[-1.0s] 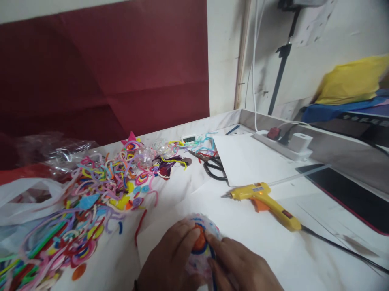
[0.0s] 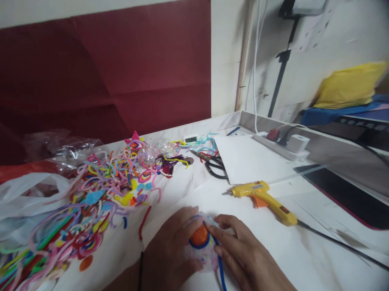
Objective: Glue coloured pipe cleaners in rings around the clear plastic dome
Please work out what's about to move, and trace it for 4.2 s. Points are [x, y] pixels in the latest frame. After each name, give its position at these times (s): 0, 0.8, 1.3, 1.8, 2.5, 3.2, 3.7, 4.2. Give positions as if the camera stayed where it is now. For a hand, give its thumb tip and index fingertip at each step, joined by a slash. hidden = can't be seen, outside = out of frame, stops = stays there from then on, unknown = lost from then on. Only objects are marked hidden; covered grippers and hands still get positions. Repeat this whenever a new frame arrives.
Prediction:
clear plastic dome with orange top: [201, 242] [202, 238] [205, 237] [205, 238] [204, 239] [208, 229] [210, 232] [210, 234]
long blue pipe cleaner: [216, 245] [217, 241] [218, 238] [218, 240] [219, 243] [225, 235] [236, 240] [236, 240]
yellow hot glue gun: [261, 196] [261, 196] [259, 193] [260, 181] [258, 184] stops
left hand: [208, 265]/[202, 222] [198, 241]/[206, 230] [196, 242]/[206, 230] [194, 238]/[206, 228] [193, 247]/[204, 227] [200, 242]/[208, 218] [205, 243]/[209, 217] [208, 246]/[208, 217]

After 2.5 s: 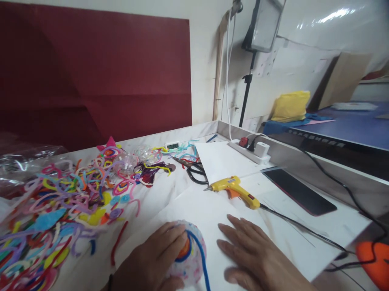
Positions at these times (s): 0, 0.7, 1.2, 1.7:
clear plastic dome with orange top: [187, 251] [191, 240] [193, 243] [193, 244]
long blue pipe cleaner: [202, 253] [208, 243] [217, 246] [217, 246]
left hand: [176, 263]/[187, 238] [183, 256]/[190, 227] [188, 255]/[191, 227] [191, 258]/[191, 227]
right hand: [228, 279]/[219, 245] [221, 262]/[214, 255] [243, 200]/[236, 195] [235, 192]/[244, 198]

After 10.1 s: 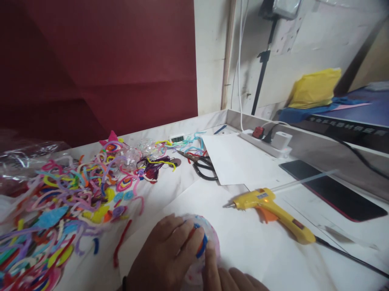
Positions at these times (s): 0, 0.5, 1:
clear plastic dome with orange top: [200, 246] [196, 253] [191, 252]
left hand: [197, 252]/[204, 236] [195, 283]/[202, 230] [189, 286]/[186, 224]

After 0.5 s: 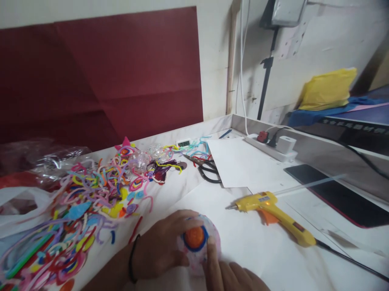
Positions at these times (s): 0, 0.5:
left hand: [197, 268]/[204, 225] [193, 273]/[191, 221]

